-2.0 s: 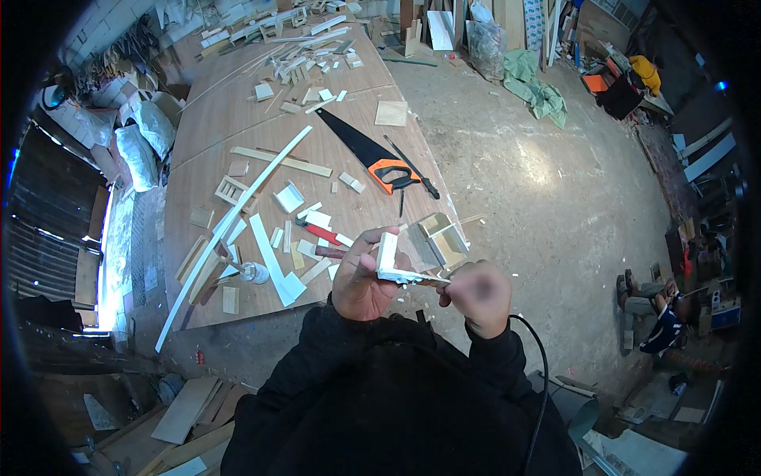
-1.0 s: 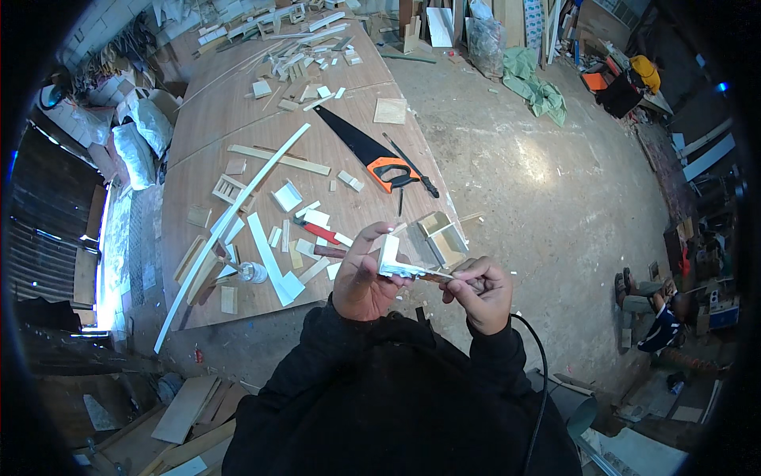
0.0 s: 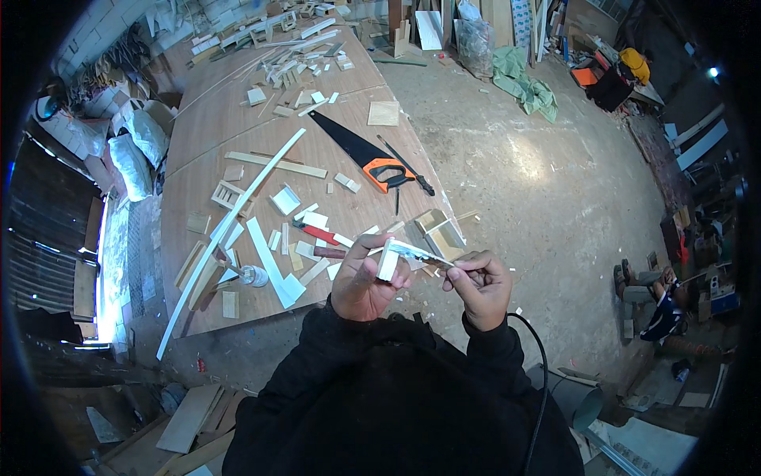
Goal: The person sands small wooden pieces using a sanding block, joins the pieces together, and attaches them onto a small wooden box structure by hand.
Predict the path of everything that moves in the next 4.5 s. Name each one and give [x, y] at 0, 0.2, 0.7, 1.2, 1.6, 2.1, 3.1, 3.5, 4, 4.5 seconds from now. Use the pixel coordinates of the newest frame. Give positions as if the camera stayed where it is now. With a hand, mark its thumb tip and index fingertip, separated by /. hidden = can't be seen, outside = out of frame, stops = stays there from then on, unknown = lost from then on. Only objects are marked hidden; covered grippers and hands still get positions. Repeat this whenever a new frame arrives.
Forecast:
small rectangular wooden piece: [388, 262] [388, 262] [381, 260] [372, 260] [360, 260] [305, 239] [237, 212] [236, 204] [237, 198] [235, 198]
thin glue applicator stick: [427, 257] [434, 253] [425, 250] [419, 250] [403, 260] [350, 245] [275, 232] [285, 202] [266, 219] [271, 209]
left hand: [361, 262]/[386, 233] [362, 263]/[386, 234] [354, 264]/[380, 234] [345, 261]/[371, 235] [334, 261]/[360, 235] [281, 246]/[307, 218] [215, 218]/[244, 200] [218, 208]/[240, 189] [217, 205]/[239, 182] [217, 202]/[237, 180]
right hand: [452, 275]/[458, 267] [458, 273]/[464, 263] [449, 270]/[456, 264] [442, 271]/[450, 264] [427, 278]/[434, 270] [374, 261]/[382, 255] [296, 237]/[300, 233] [299, 220]/[305, 215] [284, 224]/[289, 217] [285, 220]/[291, 215]

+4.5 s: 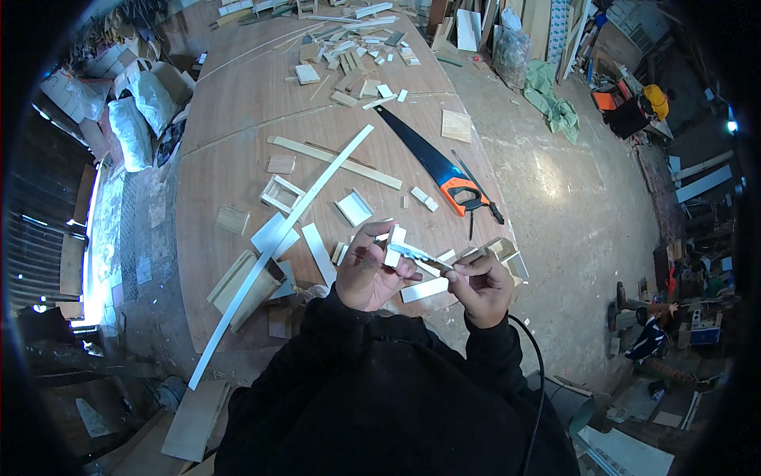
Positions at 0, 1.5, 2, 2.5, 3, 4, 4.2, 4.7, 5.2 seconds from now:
small rectangular wooden piece: [394, 246] [232, 329] [262, 307] [335, 264] [484, 233] [492, 244] stops
thin glue applicator stick: [427, 259] [323, 288] [321, 285] hidden hidden hidden hidden hidden hidden
left hand: [365, 250]/[390, 219] [222, 340]/[226, 319] [250, 320]/[255, 297] [324, 269]/[325, 246] [483, 239]/[487, 231] [488, 245]/[491, 239] stops
right hand: [449, 277]/[459, 274] [335, 281]/[337, 277] [325, 287]/[321, 284] [387, 260]/[387, 253] [532, 292]/[529, 288] [519, 300]/[516, 298] stops

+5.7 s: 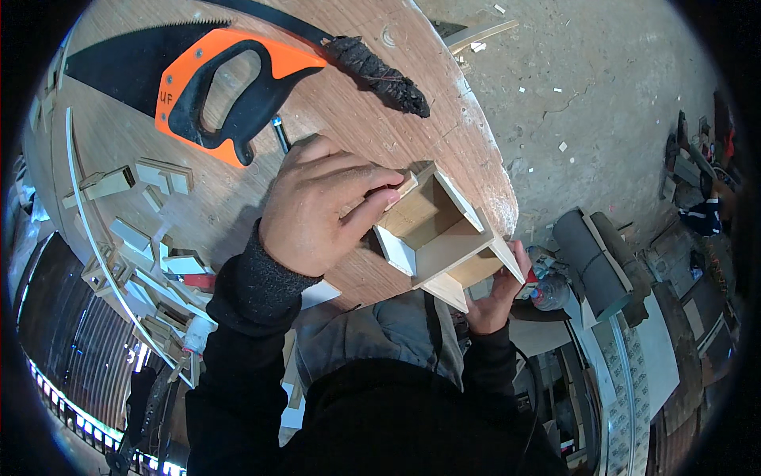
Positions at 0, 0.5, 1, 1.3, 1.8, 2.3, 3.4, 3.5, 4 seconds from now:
left hand: [382, 196]/[388, 176] [383, 197]/[387, 179] [382, 199]/[389, 179] [381, 199]/[385, 180] [382, 201]/[392, 176] [385, 203]/[393, 177] [393, 194]/[398, 174] stops
right hand: [449, 284]/[515, 243] [450, 283]/[513, 242] [450, 283]/[514, 242] [449, 283]/[513, 241] [449, 285]/[514, 241] [451, 283]/[516, 240] [463, 275]/[521, 241] stops

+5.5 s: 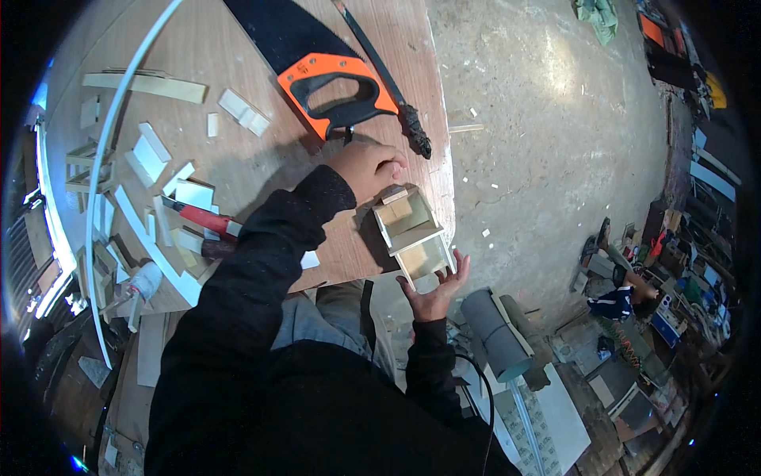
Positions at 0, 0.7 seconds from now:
left hand: [394, 165]/[399, 164] [385, 189]/[392, 185]

